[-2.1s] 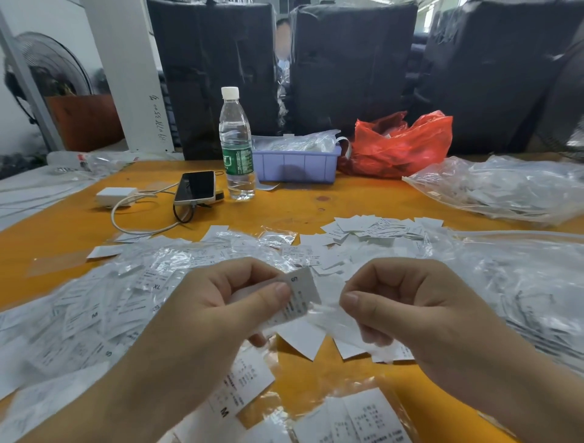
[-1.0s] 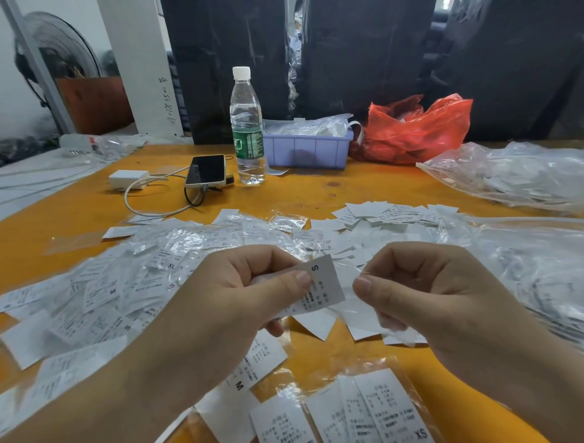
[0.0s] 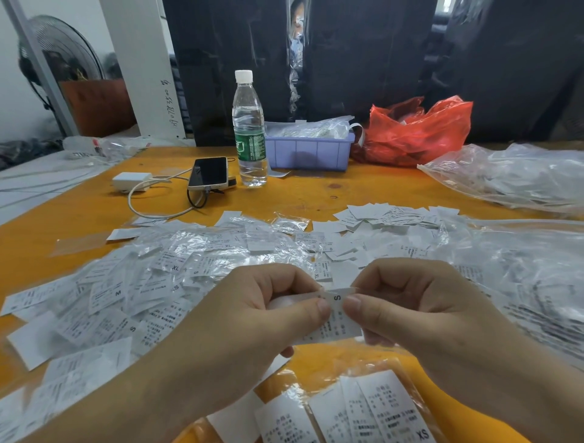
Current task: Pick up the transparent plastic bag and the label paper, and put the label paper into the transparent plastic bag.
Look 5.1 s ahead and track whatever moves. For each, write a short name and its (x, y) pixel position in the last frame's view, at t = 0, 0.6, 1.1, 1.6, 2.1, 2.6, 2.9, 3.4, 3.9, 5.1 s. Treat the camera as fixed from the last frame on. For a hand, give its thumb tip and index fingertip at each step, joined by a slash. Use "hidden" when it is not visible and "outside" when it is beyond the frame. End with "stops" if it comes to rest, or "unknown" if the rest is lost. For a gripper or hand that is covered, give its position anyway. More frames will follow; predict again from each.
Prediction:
white paper label marked S: (323, 315) (338, 310) (348, 298) (364, 316) (345, 300) (269, 287) (310, 347) stops
small transparent plastic bag: (351, 315) (351, 312) (350, 300) (363, 317) (346, 301) (274, 288) (312, 347) stops
white paper label marked XS: hidden hidden hidden hidden hidden (358, 301) (363, 301) (345, 289) (357, 315) (359, 286)
left hand: (332, 308)/(335, 313) (335, 318)/(332, 301) (308, 289)/(324, 284) (335, 315)/(349, 285) (321, 292)/(313, 305) (261, 274)/(254, 284) (276, 274)/(267, 243) (350, 298)/(344, 293) (368, 306)/(372, 290) (358, 263)/(364, 243)
right hand: (350, 304)/(344, 316) (354, 303)/(347, 316) (357, 294)/(355, 309) (352, 301)/(347, 317) (352, 301)/(346, 308) (384, 273)/(381, 278) (344, 328)/(350, 269) (346, 290)/(349, 300) (373, 294)/(349, 281) (474, 247)/(441, 237)

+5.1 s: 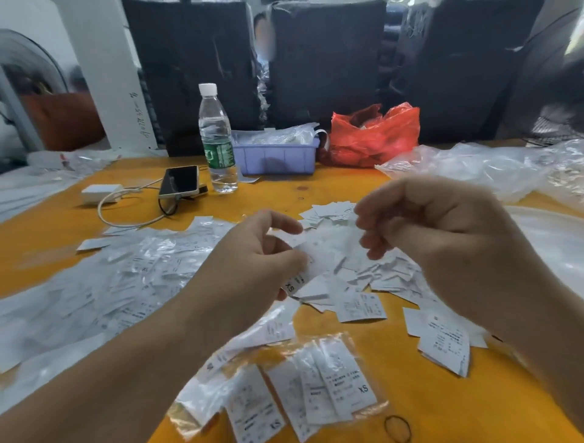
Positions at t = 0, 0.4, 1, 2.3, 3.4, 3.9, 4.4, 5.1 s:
white paper label marked XS: (303, 268) (279, 282) (276, 274) (253, 222) (268, 239) (273, 241) (277, 248) (300, 225)
small transparent plastic bag: (345, 242) (305, 242) (297, 265) (285, 274) (288, 287) (294, 296) (299, 296) (311, 286)
left hand: (306, 251)/(309, 233) (297, 242)/(307, 271) (299, 254)/(297, 261) (264, 235)/(269, 204) (283, 247)/(292, 223) (292, 263)/(294, 229) (300, 273)/(296, 225) (309, 270)/(316, 276)
right hand: (393, 229)/(357, 220) (297, 257)/(301, 206) (296, 270)/(295, 268) (294, 287)/(293, 292) (293, 283)/(295, 291) (293, 281)/(290, 284) (301, 272)/(294, 274) (315, 261)/(309, 266)

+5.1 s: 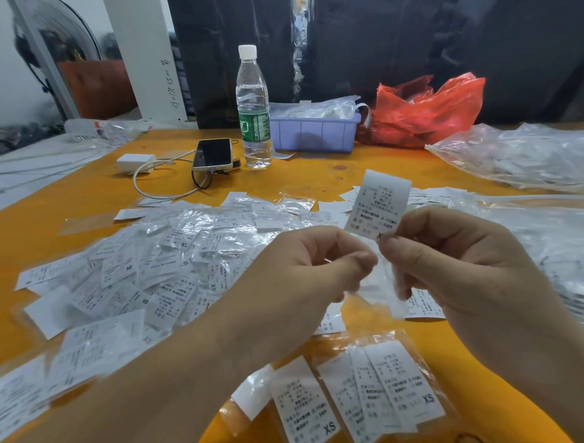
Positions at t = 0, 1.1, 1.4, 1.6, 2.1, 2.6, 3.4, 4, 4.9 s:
white paper label marked XS: (378, 206) (383, 236) (410, 199) (407, 207) (388, 227) (378, 238) (361, 258) (352, 268) (355, 263)
small transparent plastic bag: (379, 279) (369, 273) (360, 266) (363, 269) (368, 282) (366, 279) (342, 287) (343, 280) (347, 273)
left hand: (379, 260)/(382, 267) (378, 257)/(377, 264) (367, 248)/(367, 255) (369, 248)/(364, 259) (377, 257)/(381, 264) (377, 255)/(378, 270) (367, 240)/(376, 265) (368, 247)/(371, 267) (364, 242)/(374, 256)
right hand: (387, 250)/(377, 255) (393, 250)/(392, 246) (425, 217)/(426, 224) (420, 219)/(425, 229) (400, 242)/(401, 253) (400, 236)/(397, 220) (390, 256)/(390, 250) (376, 275)/(373, 267) (396, 258)/(375, 253)

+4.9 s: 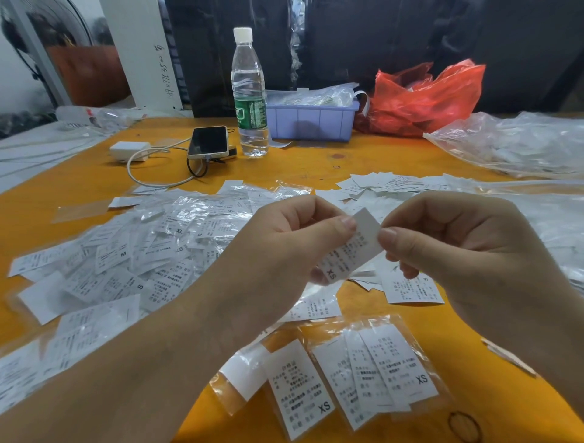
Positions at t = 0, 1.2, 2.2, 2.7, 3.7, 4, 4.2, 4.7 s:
white paper label marked XS: (350, 246) (337, 270) (311, 302) stops
small transparent plastic bag: (342, 256) (335, 271) (313, 301) stops
white paper label marked L: hidden hidden (352, 251) (334, 266) (341, 247) (354, 246) (353, 251) (362, 274)
left hand: (360, 224)/(370, 239) (367, 224)/(374, 241) (313, 241)/(313, 220) (351, 259)/(351, 243) (343, 236)/(348, 248) (351, 231)/(351, 229) (359, 253)/(356, 243) (377, 256)/(385, 259)
right hand: (392, 239)/(371, 236) (363, 262)/(354, 257) (378, 278)/(369, 247) (379, 246)/(373, 208) (378, 231)/(376, 217) (363, 243)/(353, 259) (363, 246)/(355, 258) (370, 261)/(396, 285)

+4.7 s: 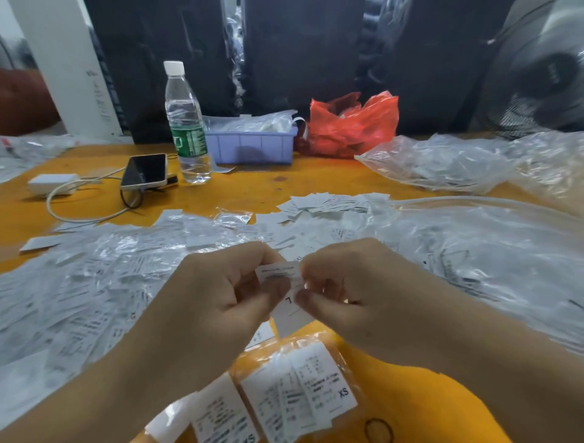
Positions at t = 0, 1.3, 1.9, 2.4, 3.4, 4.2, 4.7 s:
white paper label marked L: (286, 298) (477, 319) (435, 292) (272, 241) (266, 289) (260, 283) (265, 284)
small transparent plastic bag: hidden hidden hidden (308, 240) (275, 266) (258, 263) (262, 258)
left hand: (289, 282)/(299, 283) (519, 300)/(522, 301) (466, 270)/(469, 265) (280, 240)/(303, 223) (257, 252)/(257, 272) (274, 267)/(273, 271) (259, 250)/(265, 267)
right hand: (289, 285)/(310, 306) (471, 294)/(456, 271) (505, 260)/(460, 214) (318, 227)/(311, 173) (311, 244)/(291, 228) (273, 264)/(278, 276) (271, 273)/(282, 289)

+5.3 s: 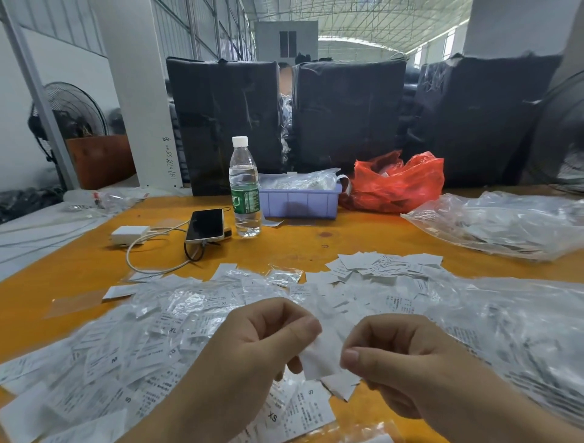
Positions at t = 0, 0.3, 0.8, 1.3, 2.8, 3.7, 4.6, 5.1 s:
white paper label marked L: (319, 352) (320, 370) (318, 355) (319, 340) (305, 328) (292, 319) stops
small transparent plastic bag: (328, 336) (334, 354) (332, 343) (339, 346) (331, 342) (331, 343) (336, 344) (337, 344)
left hand: (322, 330)/(320, 338) (334, 342)/(326, 346) (318, 330)/(320, 340) (331, 349)/(326, 309) (327, 358)/(324, 305) (298, 294)/(302, 287) (297, 340)/(304, 294) (293, 340)/(302, 296)
right hand: (341, 367)/(348, 377) (338, 363)/(341, 374) (340, 371)/(354, 380) (344, 363)/(372, 377) (324, 390)/(336, 381) (342, 372)/(356, 377) (354, 356)/(366, 365) (353, 360)/(367, 363)

